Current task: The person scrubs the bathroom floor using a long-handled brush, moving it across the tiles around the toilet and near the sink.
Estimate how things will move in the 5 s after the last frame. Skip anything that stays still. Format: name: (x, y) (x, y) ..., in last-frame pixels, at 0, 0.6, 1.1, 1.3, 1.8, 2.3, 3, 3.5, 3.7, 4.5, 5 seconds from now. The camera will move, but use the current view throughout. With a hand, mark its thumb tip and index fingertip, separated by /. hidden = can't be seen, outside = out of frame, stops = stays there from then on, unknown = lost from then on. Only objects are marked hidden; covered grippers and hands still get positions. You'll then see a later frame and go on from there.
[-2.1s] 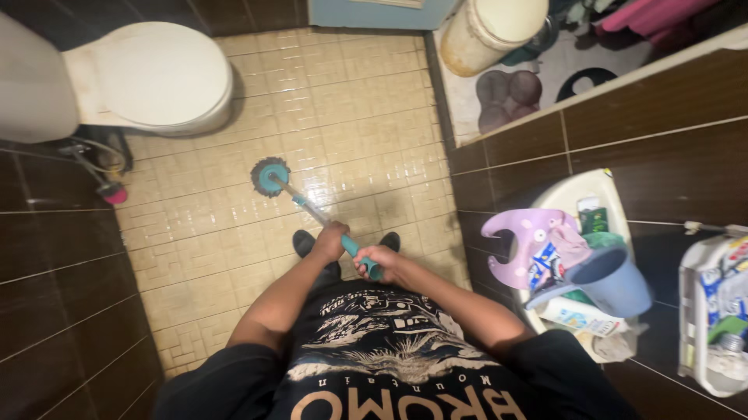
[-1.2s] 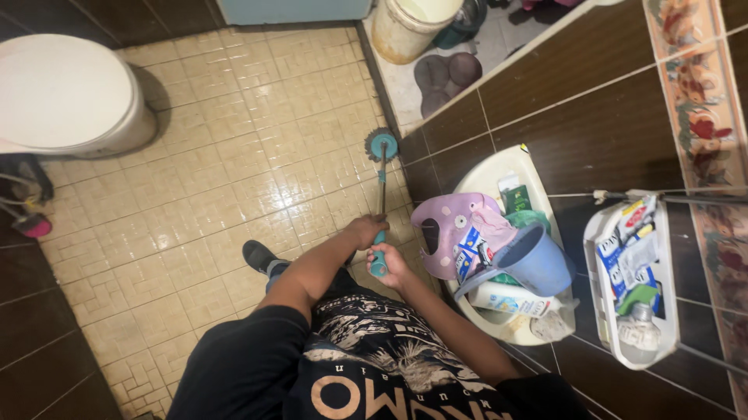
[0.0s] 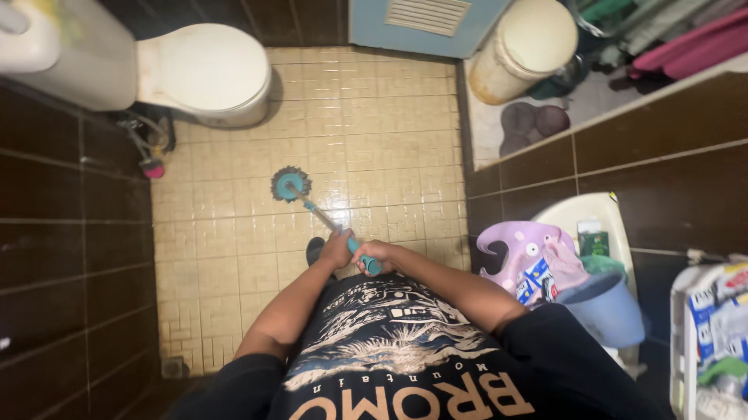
teal long-handled scrub brush: (311, 207) (396, 193) (450, 207) (433, 208) (335, 218) (293, 227) (415, 227) (445, 238) (411, 231) (296, 251) (385, 241)
left hand: (354, 253)/(351, 236) (403, 259)/(411, 249) (423, 260)/(442, 254) (428, 269)/(438, 259) (360, 268)/(362, 259) (324, 280)/(327, 273) (413, 291)/(423, 286) (421, 297)/(441, 288) (410, 296)/(420, 288) (345, 296)/(347, 289) (395, 309)/(406, 301)
right hand: (353, 259)/(355, 259) (402, 268)/(405, 271) (425, 264)/(423, 266) (427, 273)/(428, 277) (356, 281)/(357, 283) (324, 301)/(328, 301) (410, 310)/(413, 312) (419, 304)/(421, 308) (406, 311)/(408, 312) (351, 315)/(355, 315) (392, 328)/(395, 329)

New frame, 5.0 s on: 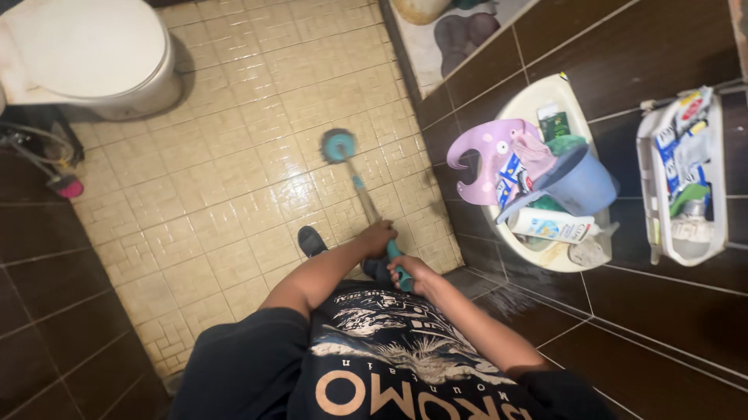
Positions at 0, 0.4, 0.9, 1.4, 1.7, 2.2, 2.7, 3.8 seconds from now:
teal long-handled scrub brush: (359, 186) (420, 181) (375, 195) (298, 238) (296, 233) (375, 207) (424, 198) (289, 249)
left hand: (387, 247)/(396, 237) (409, 242)/(424, 230) (409, 259)/(412, 248) (351, 278)/(349, 267) (354, 269)/(352, 259) (404, 272)/(410, 265) (419, 259)/(428, 250) (354, 281)/(353, 274)
right hand: (390, 265)/(393, 265) (410, 241)/(410, 243) (413, 270)/(415, 273) (360, 301)/(365, 301) (364, 285)/(368, 291) (402, 296)/(403, 297) (417, 269)/(418, 272) (367, 298)/(369, 296)

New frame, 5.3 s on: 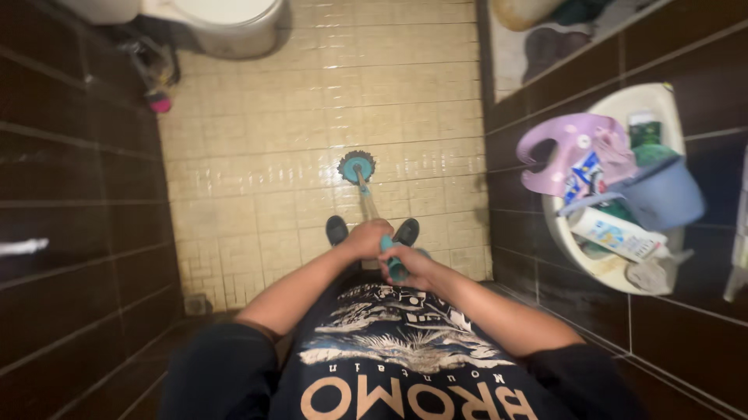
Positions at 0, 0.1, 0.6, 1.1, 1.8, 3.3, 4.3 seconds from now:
teal long-handled scrub brush: (365, 192) (353, 195) (337, 190) (312, 176) (370, 186) (391, 158) (271, 196)
left hand: (387, 252)/(389, 238) (374, 250)/(376, 237) (353, 239)/(353, 229) (293, 240)/(298, 232) (322, 222)/(332, 222) (321, 178)/(332, 184) (143, 214)/(157, 228)
right hand: (383, 256)/(385, 261) (365, 258)/(366, 260) (339, 243)/(344, 246) (278, 247)/(277, 249) (303, 221)/(303, 224) (304, 172)/(300, 175) (218, 205)/(211, 197)

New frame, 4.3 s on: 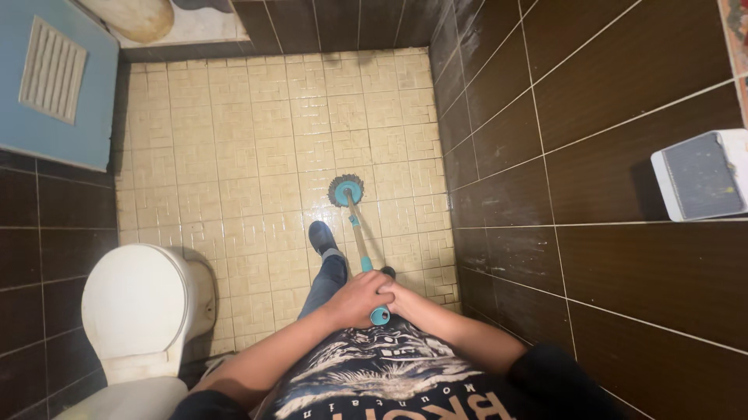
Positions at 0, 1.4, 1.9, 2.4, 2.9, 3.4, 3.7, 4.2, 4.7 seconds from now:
teal long-handled scrub brush: (354, 219) (338, 68) (370, 177) (393, 222) (385, 146) (377, 55) (374, 51) (404, 140) (436, 215)
left hand: (374, 316)/(386, 303) (344, 161)/(355, 153) (398, 286)/(408, 278) (428, 320)/(434, 317) (412, 244)/(419, 239) (389, 135)/(400, 128) (387, 131)/(397, 125) (429, 243)/(441, 233) (477, 308)/(485, 308)
right hand: (362, 276)/(355, 282) (333, 141)/(334, 148) (371, 244)/(373, 250) (401, 282)/(394, 279) (389, 223)/(391, 228) (368, 124)/(372, 129) (370, 123)/(373, 129) (420, 213)/(410, 211) (445, 276)/(433, 271)

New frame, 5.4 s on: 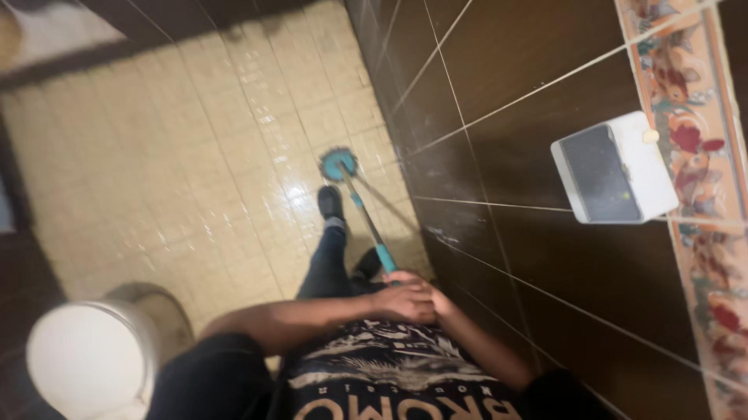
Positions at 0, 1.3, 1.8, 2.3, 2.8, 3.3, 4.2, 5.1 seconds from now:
teal long-handled scrub brush: (358, 202) (312, 35) (369, 159) (391, 208) (368, 152) (338, 57) (370, 127) (410, 210)
left hand: (420, 318)/(429, 317) (345, 141)/(357, 132) (399, 270)/(414, 253) (416, 270)/(423, 262) (387, 213)/(393, 208) (354, 136)/(365, 118) (394, 205)/(403, 194) (430, 292)/(442, 277)
right hand: (383, 275)/(377, 276) (319, 115)/(323, 121) (389, 223)/(386, 230) (424, 288)/(424, 290) (390, 237)/(394, 238) (354, 137)/(358, 142) (400, 220)/(401, 225) (438, 308)/(434, 305)

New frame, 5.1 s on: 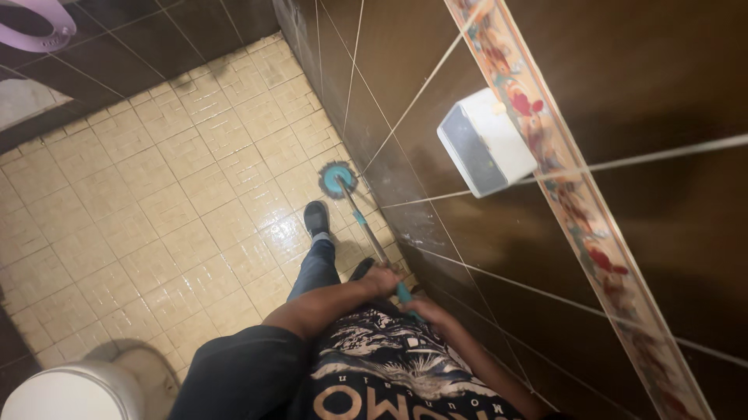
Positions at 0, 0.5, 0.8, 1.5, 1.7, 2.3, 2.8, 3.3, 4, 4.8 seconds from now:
teal long-handled scrub brush: (360, 218) (315, 130) (287, 75) (270, 66) (288, 113) (307, 212) (283, 180) (269, 193) (212, 223) (189, 184)
left hand: (394, 294)/(404, 277) (342, 197)/(349, 185) (307, 150)/(317, 128) (292, 143)/(303, 119) (311, 188)/(324, 172) (317, 288)/(334, 275) (277, 245)/(289, 239) (234, 258)/(245, 255) (185, 255)/(215, 244) (137, 238)/(160, 239)
right hand: (401, 307)/(398, 306) (343, 207)/(345, 209) (308, 150)/(311, 153) (292, 140)/(293, 142) (308, 188)/(309, 193) (306, 293)/(308, 295) (260, 246)/(261, 249) (217, 265)/(218, 270) (177, 250)/(174, 253) (114, 229)/(107, 233)

